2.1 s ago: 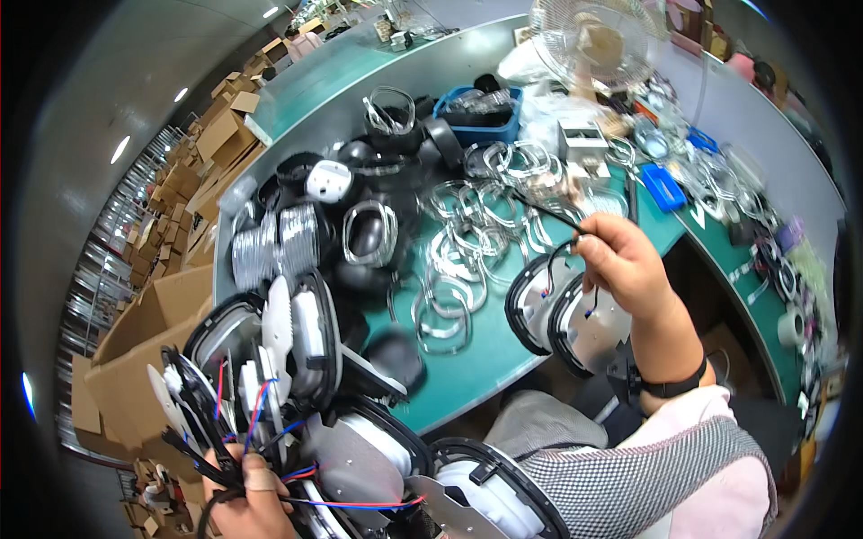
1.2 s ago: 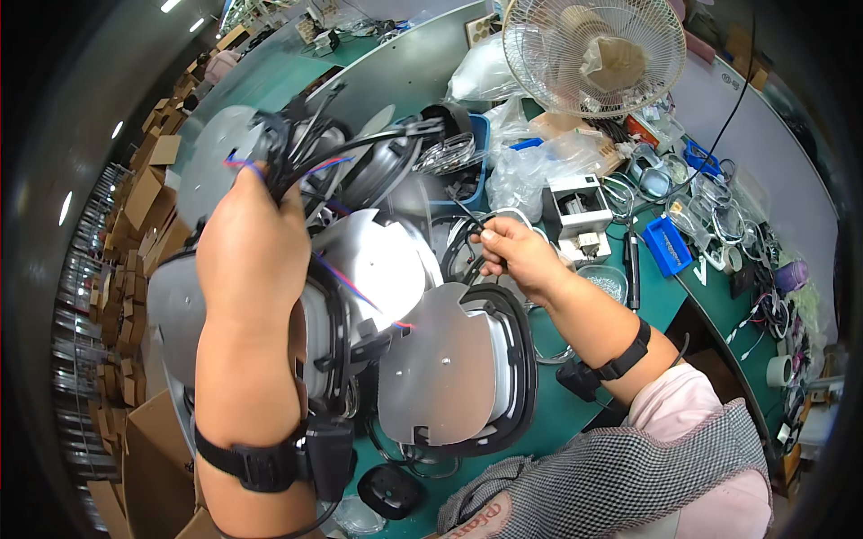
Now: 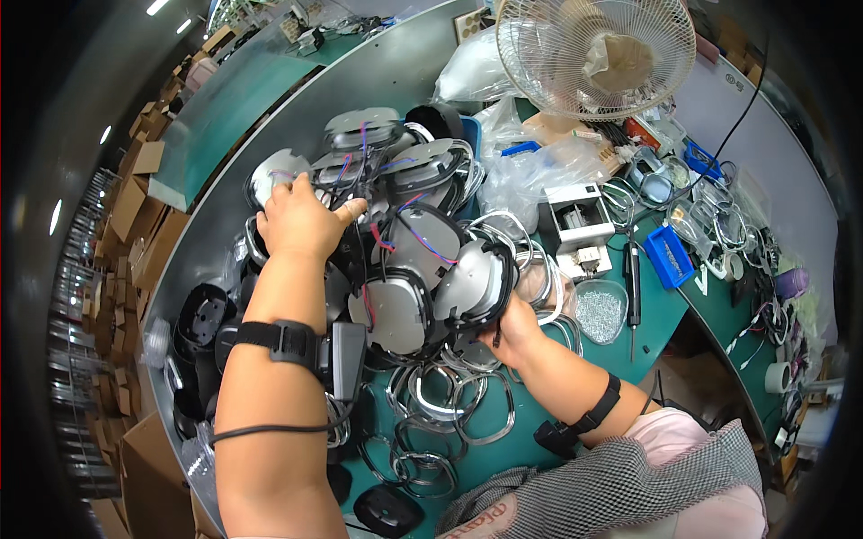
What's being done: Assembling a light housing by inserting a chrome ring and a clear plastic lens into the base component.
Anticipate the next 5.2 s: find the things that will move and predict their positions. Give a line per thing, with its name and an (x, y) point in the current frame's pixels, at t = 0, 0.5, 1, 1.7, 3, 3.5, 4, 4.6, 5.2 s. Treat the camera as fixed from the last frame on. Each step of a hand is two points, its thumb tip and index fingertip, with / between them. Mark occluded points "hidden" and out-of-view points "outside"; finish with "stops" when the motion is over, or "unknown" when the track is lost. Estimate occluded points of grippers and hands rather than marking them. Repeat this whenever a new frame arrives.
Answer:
bunch of wired light modules: (384, 243) (386, 303) (386, 303) hidden hidden hidden hidden hidden hidden
left hand: (356, 208)/(302, 180) (305, 421)/(256, 385) outside outside outside outside outside outside outside
right hand: (494, 274)/(470, 283) (540, 281)/(527, 276) (512, 379)/(530, 349) outside outside outside outside outside outside

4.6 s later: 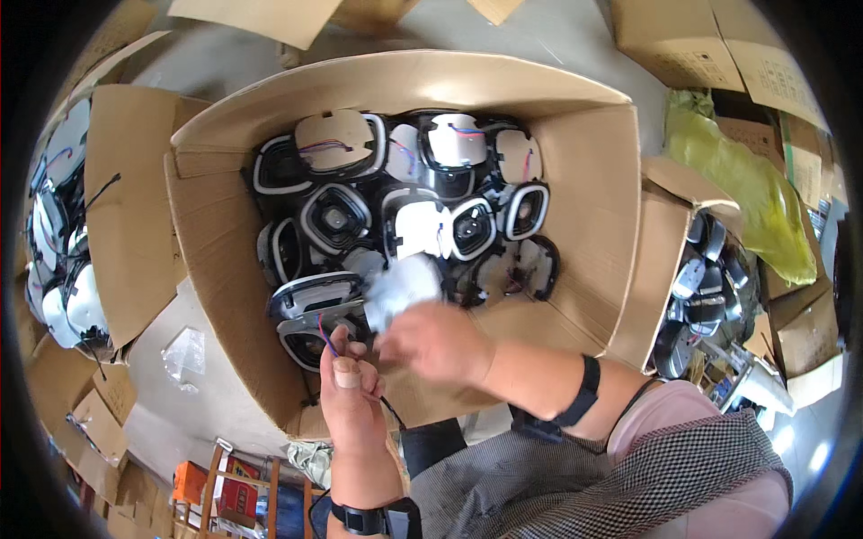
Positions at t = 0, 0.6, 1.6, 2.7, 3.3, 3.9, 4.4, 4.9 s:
bunch of wired light modules: (321, 302) (371, 336) (352, 362) (539, 356) (432, 317) (506, 332) (434, 341) (444, 336)
left hand: (337, 348)/(346, 330) (324, 394)/(343, 390) (312, 412)/(335, 409) (456, 376)/(468, 372) (367, 383)/(392, 387) (425, 377)/(470, 380) (394, 400)/(401, 403) (377, 366)/(417, 382)
right hand: (391, 357)/(389, 352) (425, 270)/(436, 264) (473, 246)/(468, 213) (538, 453)/(518, 444) (490, 210)/(494, 206) (463, 496)/(445, 481) (498, 227)/(523, 177) (558, 394)/(522, 351)

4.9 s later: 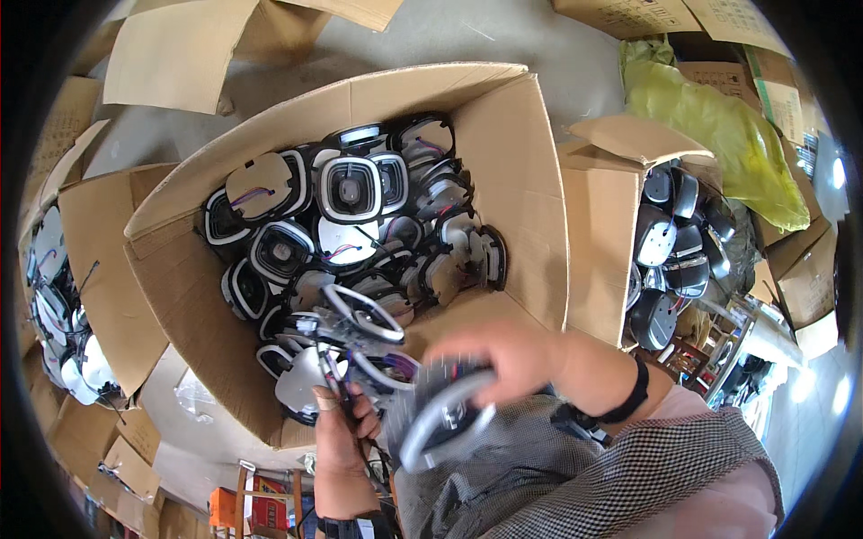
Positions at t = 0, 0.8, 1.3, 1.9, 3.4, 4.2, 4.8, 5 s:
bunch of wired light modules: (344, 357) (333, 372) (328, 362) (347, 390) (284, 403) (295, 411) (317, 369) (335, 362)
left hand: (313, 383)/(356, 392) (334, 405)/(343, 406) (323, 386)/(346, 388) (342, 439)/(350, 441) (244, 469)/(259, 452) (242, 464)/(260, 456) (272, 443)/(312, 413) (287, 413)/(312, 408)
right hand: (474, 399)/(426, 362) (375, 249)/(388, 235) (376, 387)/(383, 379) (388, 243)/(393, 231) (460, 300)/(458, 288) (415, 334)/(419, 326) (352, 467)/(324, 444) (373, 470)/(366, 462)

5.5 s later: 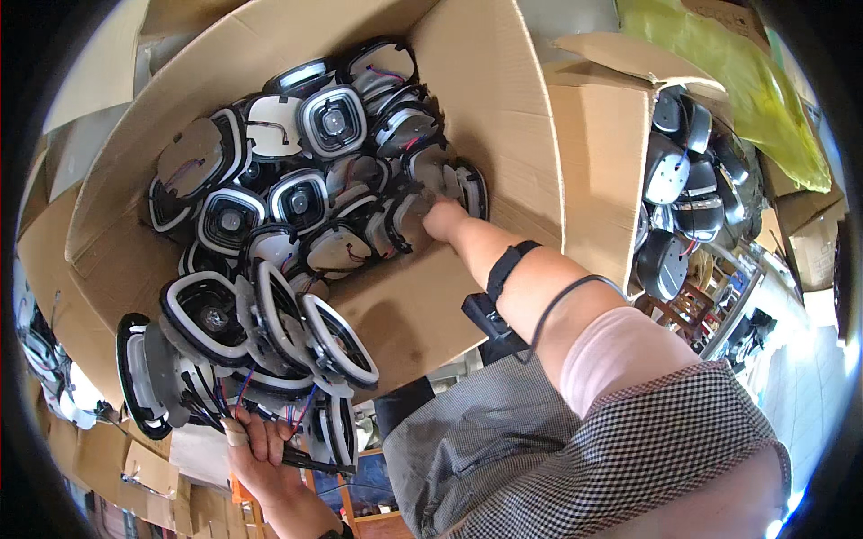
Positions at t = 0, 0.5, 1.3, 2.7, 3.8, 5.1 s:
bunch of wired light modules: (249, 350) (246, 359) (265, 364) (230, 502) (251, 497) outside
pair of wired light modules: hidden hidden hidden (350, 244) (329, 255) (729, 424)
left hand: (218, 418)/(241, 416) (224, 419)/(244, 413) (269, 429)/(286, 426) outside outside outside
right hand: (423, 223)/(431, 213) (430, 247)/(434, 231) (384, 406)/(388, 389) (351, 290)/(372, 261) (355, 287)/(362, 284) (744, 438)/(725, 443)

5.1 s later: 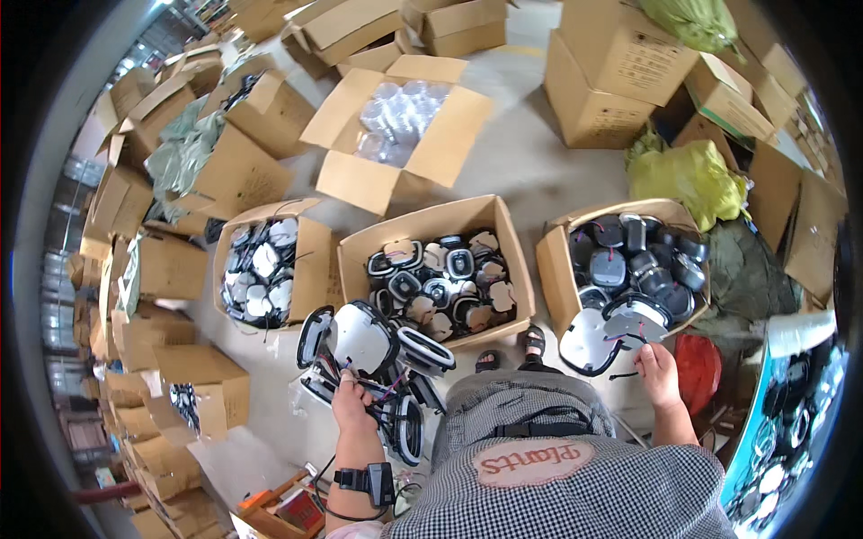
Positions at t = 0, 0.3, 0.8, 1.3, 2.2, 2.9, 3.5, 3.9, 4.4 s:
bunch of wired light modules: (371, 367) (399, 354) (626, 292) (776, 317) hidden hidden hidden hidden hidden
pair of wired light modules: (614, 331) (626, 370) (738, 412) (759, 446) hidden hidden (761, 523) (748, 514) (730, 523)
left hand: (345, 371)/(354, 377) (386, 355)/(391, 359) (657, 328)/(636, 310) (805, 327)/(796, 325) unknown
right hand: (646, 345)/(637, 363) (652, 390)/(645, 397) (743, 434)/(735, 435) (765, 461)/(758, 463) unknown

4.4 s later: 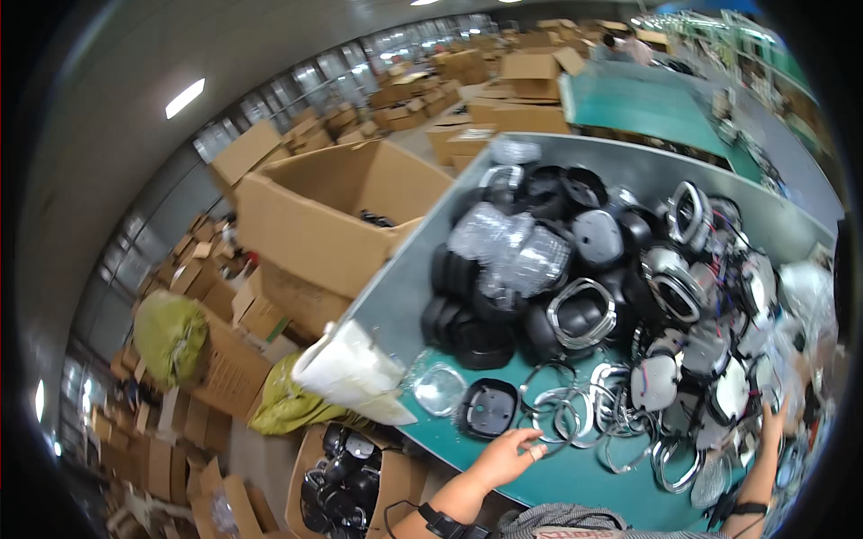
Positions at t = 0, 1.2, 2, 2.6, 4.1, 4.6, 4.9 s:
left hand: (543, 450)/(539, 432) (464, 524)/(459, 525) (474, 507)/(470, 507) (499, 507)/(495, 506) (469, 413)/(473, 390) (612, 459)/(620, 442) (599, 463)/(609, 449)
right hand: (768, 409)/(788, 393) (753, 375)/(761, 361) (761, 399)/(769, 391) (755, 411)/(767, 394) (761, 452)/(771, 435) (745, 457)/(752, 441) (720, 451)/(730, 436)

